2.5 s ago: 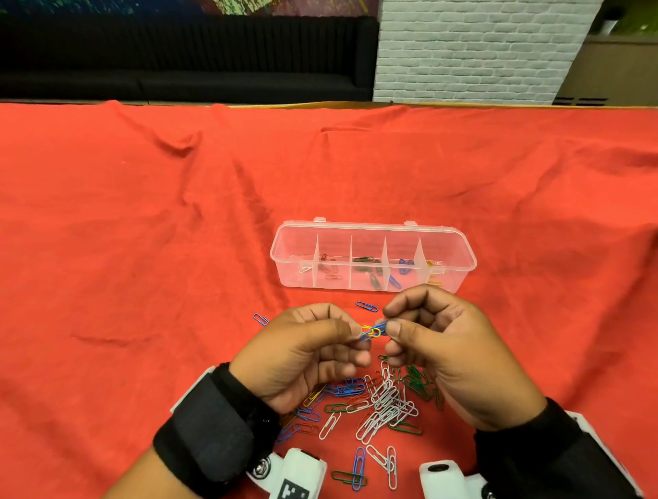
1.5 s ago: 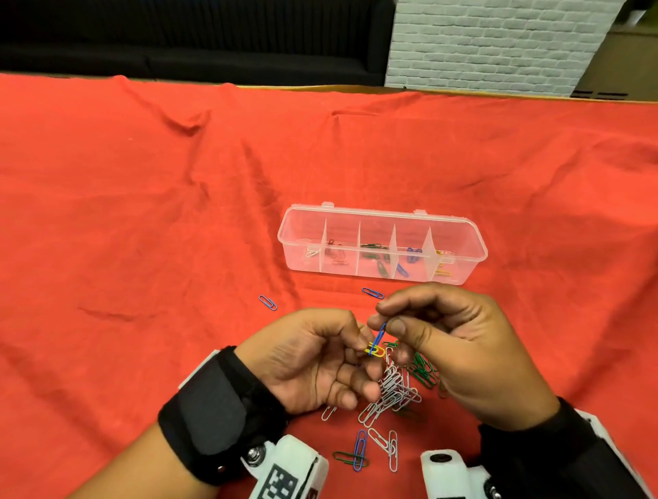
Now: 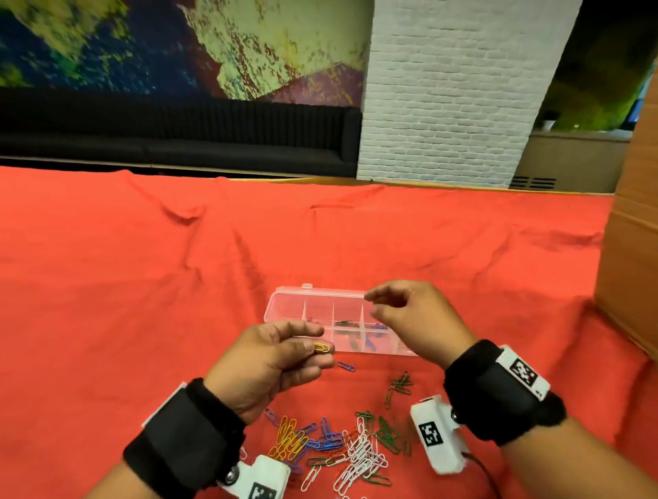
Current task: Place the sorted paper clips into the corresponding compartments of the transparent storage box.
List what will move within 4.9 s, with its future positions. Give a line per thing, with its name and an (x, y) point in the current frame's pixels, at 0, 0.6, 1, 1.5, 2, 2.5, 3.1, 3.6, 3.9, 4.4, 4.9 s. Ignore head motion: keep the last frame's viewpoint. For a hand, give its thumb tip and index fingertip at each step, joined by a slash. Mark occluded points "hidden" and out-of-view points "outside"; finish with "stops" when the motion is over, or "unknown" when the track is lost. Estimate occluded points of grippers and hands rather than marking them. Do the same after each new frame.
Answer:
blue paper clip: outside outside outside hidden hidden hidden hidden hidden hidden hidden (320, 386)
green paper clip: outside outside hidden hidden hidden hidden hidden hidden hidden hidden (317, 390)
white paper clip: outside outside outside outside outside outside (370, 321) hidden hidden hidden hidden
white paper clip: outside outside outside outside outside outside outside outside (301, 381) hidden hidden
left hand: (313, 344)/(320, 330) (284, 418)/(287, 404) outside (309, 469)/(308, 463) (312, 465)/(319, 445) outside/(342, 490) outside outside (304, 390)/(297, 387) (272, 270)/(281, 285) (304, 401)/(345, 359)
right hand: (373, 312)/(364, 302) (408, 325)/(402, 323) (378, 497)/(369, 467) (393, 443)/(402, 428) (387, 444)/(382, 445) outside (366, 316)/(369, 320) (357, 299)/(356, 303) (292, 295)/(287, 302) (347, 312)/(332, 306) (313, 405)/(314, 379)

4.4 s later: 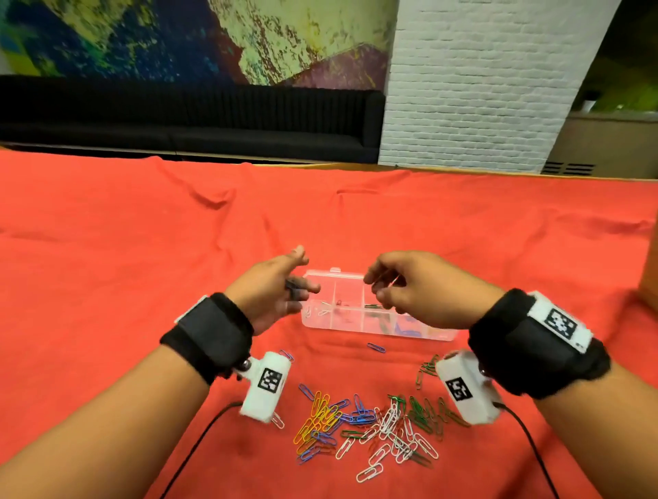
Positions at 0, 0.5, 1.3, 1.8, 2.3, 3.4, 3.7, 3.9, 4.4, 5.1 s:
blue paper clip: hidden (359, 362) (413, 382) (393, 384) (400, 374) (409, 363) (408, 361) (408, 361) (405, 362) (405, 379)
green paper clip: hidden (357, 364) (395, 390) (382, 382) (385, 371) (395, 364) (401, 368) (404, 370) (407, 379) (398, 383)
left hand: (307, 250)/(315, 266) (346, 374)/(384, 337) (376, 393)/(381, 376) (375, 382)/(383, 383) (377, 378)/(378, 374) (394, 380)/(389, 366) (405, 391)/(393, 375) (407, 393)/(400, 380) (409, 396)/(403, 383) (389, 386)/(388, 382)
right hand: (383, 293)/(367, 286) (353, 379)/(354, 354) (406, 388)/(403, 381) (407, 385)/(398, 382) (416, 378)/(413, 374) (425, 364)/(423, 396) (425, 364)/(423, 394) (427, 362)/(426, 392) (412, 377)/(408, 367) (410, 392)/(403, 380)

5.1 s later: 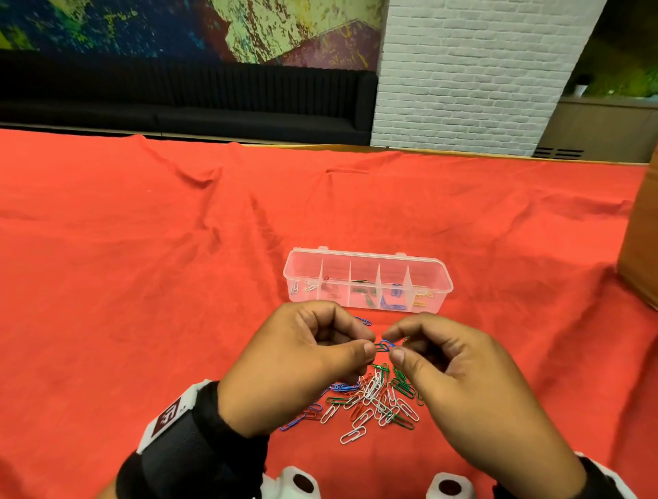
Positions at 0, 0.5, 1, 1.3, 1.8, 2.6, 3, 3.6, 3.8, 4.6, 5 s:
blue paper clip: (387, 345) (379, 332) (412, 276) (390, 261) hidden hidden hidden hidden hidden hidden hidden
green paper clip: (379, 348) (371, 346) (322, 303) (317, 301) (327, 302) hidden hidden hidden hidden hidden hidden
bunch of green paper clips: hidden hidden (414, 338) (414, 338) (414, 338) (414, 338) (414, 338) (415, 305) (406, 280) hidden hidden
left hand: (370, 350)/(369, 346) (371, 350)/(365, 346) (318, 313)/(324, 306) (316, 315)/(318, 305) (322, 314)/(320, 303) (374, 327)/(389, 325) (382, 354)/(381, 348) (361, 255)/(365, 250) (385, 270)/(391, 265) (352, 260)/(354, 264) (359, 273)/(337, 284)
right hand: (390, 356)/(384, 343) (380, 339)/(381, 342) (418, 280)/(410, 270) (393, 260)/(390, 252) (400, 285)/(398, 284) (448, 366)/(445, 369) (444, 330)/(435, 334) (419, 313)/(426, 310) (410, 291)/(419, 288) (388, 257)/(383, 260) (388, 283)/(393, 281)

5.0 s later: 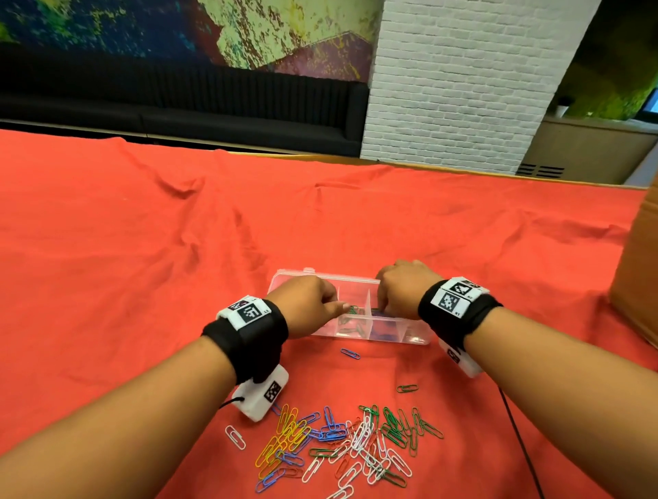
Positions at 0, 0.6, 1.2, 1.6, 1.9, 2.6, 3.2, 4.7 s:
left hand: (347, 304)/(323, 315) (350, 306)/(324, 316) (351, 307)/(331, 318) (360, 341)/(366, 339) (396, 425)/(397, 407) (371, 376)/(387, 379) (380, 398)/(377, 398) (330, 345)/(347, 332)
right hand: (378, 312)/(383, 309) (384, 312)/(376, 314) (371, 282)/(367, 281) (406, 371)/(398, 372) (424, 382)/(423, 387) (441, 415)/(448, 415) (440, 424)/(440, 426) (411, 338)/(401, 338)

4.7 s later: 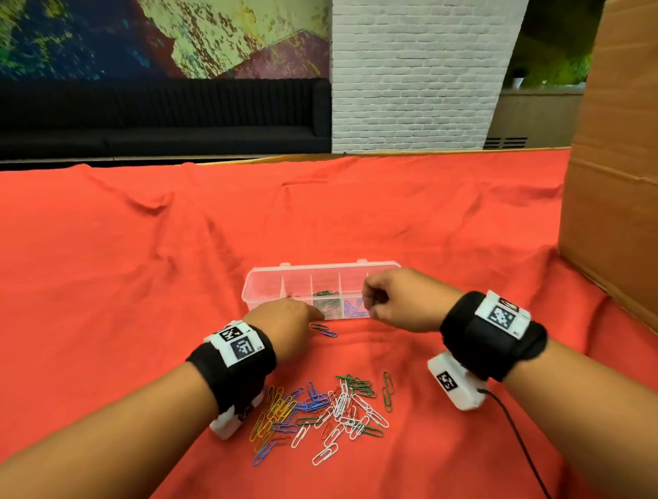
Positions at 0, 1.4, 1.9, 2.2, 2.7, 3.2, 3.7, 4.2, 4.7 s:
small cluster of green paper clips: (357, 385) (357, 385) (341, 342) (321, 309) hidden hidden hidden hidden hidden
pair of green paper clips: (388, 391) (389, 395) (387, 353) (386, 328) (335, 278) hidden hidden hidden hidden
bunch of white paper clips: hidden hidden hidden hidden hidden hidden hidden (397, 383) (408, 364)
left hand: (308, 328)/(324, 315) (342, 378)/(352, 364) (332, 350)/(335, 339) (314, 314)/(327, 311) (317, 269)/(316, 280) (329, 340)/(334, 334) (346, 414)/(345, 394) (337, 405)/(325, 393) (311, 388)/(316, 383)
right hand: (377, 309)/(368, 310) (399, 389)/(395, 388) (401, 378)/(403, 380) (378, 322)/(366, 318) (338, 257)/(325, 259) (364, 388)/(354, 375) (381, 403)/(386, 397) (401, 385)/(402, 384) (375, 411)/(373, 401)

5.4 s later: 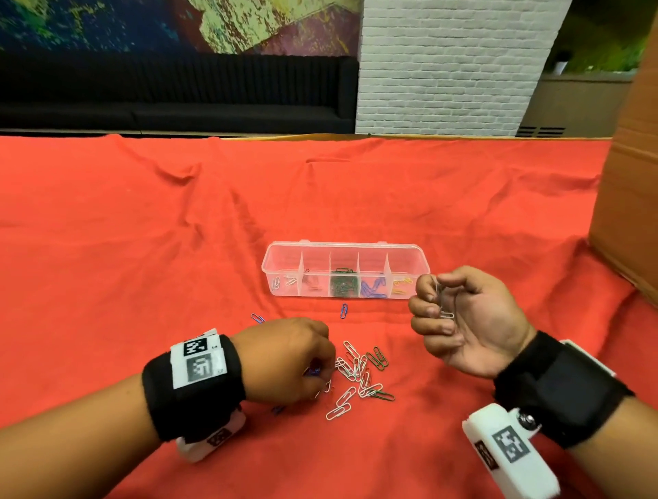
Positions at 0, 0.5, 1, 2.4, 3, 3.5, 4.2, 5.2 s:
left hand: (324, 384)/(323, 380) (320, 407)/(320, 405) (289, 351)/(302, 344) (285, 248)/(286, 239) (280, 285)/(283, 281) (298, 226)/(318, 233) (304, 227)/(299, 227) (251, 372)/(248, 368)
right hand: (437, 281)/(437, 296) (361, 384)/(362, 370) (358, 375)/(364, 379) (360, 326)/(337, 321) (350, 275)/(336, 264) (382, 313)/(363, 270) (387, 321)/(364, 273) (347, 381)/(320, 382)

